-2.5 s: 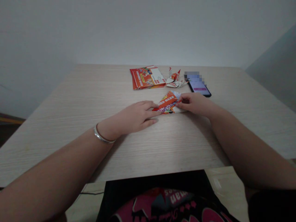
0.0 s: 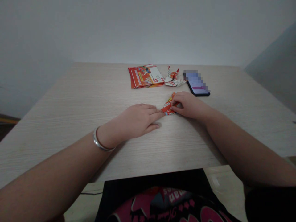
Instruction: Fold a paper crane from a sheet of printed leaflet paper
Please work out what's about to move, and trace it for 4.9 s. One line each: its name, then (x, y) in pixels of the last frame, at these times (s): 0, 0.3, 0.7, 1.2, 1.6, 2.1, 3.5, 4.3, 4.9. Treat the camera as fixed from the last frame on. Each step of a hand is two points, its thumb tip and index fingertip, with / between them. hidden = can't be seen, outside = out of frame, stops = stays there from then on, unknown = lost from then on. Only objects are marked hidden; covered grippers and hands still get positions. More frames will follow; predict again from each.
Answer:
left hand: (160, 126)/(163, 116) (160, 127)/(164, 115) (159, 127)/(163, 115) (158, 128)/(164, 114) (156, 129)/(163, 115) (156, 129)/(162, 116) (152, 122)/(157, 114) (151, 118)/(156, 115) (153, 120)/(156, 117)
right hand: (170, 108)/(173, 109) (170, 108)/(172, 109) (170, 107)/(172, 108) (166, 108)/(168, 109) (167, 110)/(168, 111) (167, 110)/(168, 110) (163, 110)/(165, 112) (161, 110)/(164, 109) (162, 109)/(164, 109)

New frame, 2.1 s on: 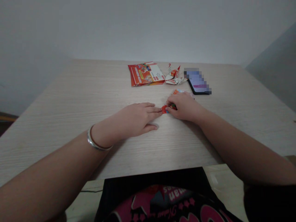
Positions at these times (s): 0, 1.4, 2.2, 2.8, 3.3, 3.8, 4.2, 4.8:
partly folded printed leaflet sheet: (173, 104) (171, 104) (171, 104) (170, 104) (170, 104) (170, 104) (170, 104) (164, 102)
left hand: (157, 127)/(162, 114) (153, 120)/(158, 112) (151, 116)/(157, 113) (154, 118)/(156, 115) (151, 117)/(148, 117) (151, 117)/(148, 117) (146, 116)/(143, 118) (156, 124)/(155, 118)
right hand: (168, 108)/(169, 108) (164, 108)/(165, 110) (162, 108)/(165, 108) (163, 107)/(165, 107) (164, 107)/(165, 107) (163, 107)/(165, 108) (163, 107)/(165, 108) (159, 106)/(159, 105)

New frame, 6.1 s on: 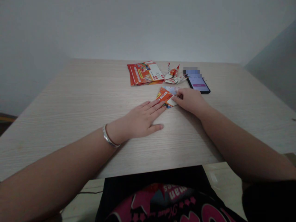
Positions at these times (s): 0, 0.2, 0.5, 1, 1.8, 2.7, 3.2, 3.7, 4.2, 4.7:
partly folded printed leaflet sheet: (166, 99) (165, 99) (163, 97) (160, 95) (162, 96) (162, 95) (162, 93) (165, 90) stops
left hand: (163, 127)/(165, 108) (164, 127)/(165, 108) (165, 126)/(163, 105) (163, 124)/(159, 106) (161, 124)/(158, 107) unknown
right hand: (172, 97)/(177, 100) (172, 98)/(173, 97) (169, 106)/(165, 106) (166, 108)/(159, 107) (181, 95)/(180, 97) (168, 105)/(166, 108) (167, 105)/(160, 104) (168, 105)/(161, 104) (165, 101)/(165, 101) (165, 97)/(162, 96)

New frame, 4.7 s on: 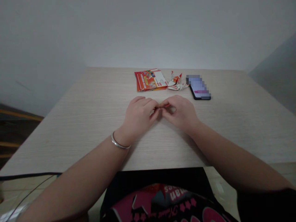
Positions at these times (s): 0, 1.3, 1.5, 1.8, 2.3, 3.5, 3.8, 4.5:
partly folded printed leaflet sheet: (162, 106) (164, 101) (163, 102) (162, 109) (162, 110) (169, 108) stops
left hand: (158, 109)/(155, 111) (146, 104)/(146, 106) (147, 105)/(148, 107) (153, 110)/(154, 111) (156, 115)/(155, 116) (147, 115)/(147, 116) (146, 116)/(146, 116) (142, 116)/(143, 117)
right hand: (162, 110)/(160, 109) (181, 99)/(179, 99) (178, 100)/(175, 96) (167, 109)/(165, 110) (166, 111)/(164, 110) (177, 102)/(178, 103) stops

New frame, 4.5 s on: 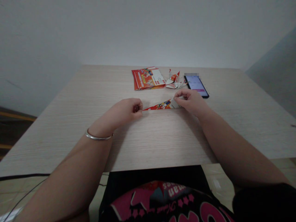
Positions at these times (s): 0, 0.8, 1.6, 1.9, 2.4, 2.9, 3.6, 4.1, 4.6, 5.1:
partly folded printed leaflet sheet: (165, 105) (156, 104) (156, 113) (156, 113) (158, 115) (157, 105) (156, 103) stops
left hand: (138, 114)/(138, 114) (146, 112)/(153, 106) (152, 121)/(154, 99) (152, 120)/(154, 94) (148, 114)/(152, 104) (135, 105)/(135, 107) (145, 107)/(142, 109) (142, 108)/(139, 105) (143, 109)/(141, 107) (142, 110)/(146, 103)
right hand: (175, 99)/(175, 100) (171, 106)/(165, 109) (162, 116)/(154, 98) (163, 115)/(156, 99) (168, 109)/(162, 109) (176, 104)/(174, 105) (169, 104)/(170, 108) (165, 107)/(171, 108) (166, 109)/(170, 110) (167, 109)/(168, 108)

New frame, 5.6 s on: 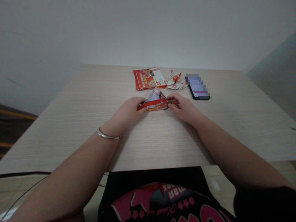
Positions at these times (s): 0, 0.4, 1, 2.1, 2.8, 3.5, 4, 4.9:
left hand: (146, 108)/(148, 105) (149, 109)/(149, 91) (151, 114)/(152, 109) (155, 123)/(161, 112) (162, 132)/(162, 116) (161, 124)/(162, 113) (159, 117)/(158, 117) (159, 112)/(160, 110)
right hand: (168, 105)/(164, 101) (162, 108)/(160, 97) (171, 106)/(168, 105) (169, 111)/(166, 111) (165, 111)/(164, 109) (163, 105)/(168, 92) (166, 104)/(168, 95) (165, 104)/(169, 102)

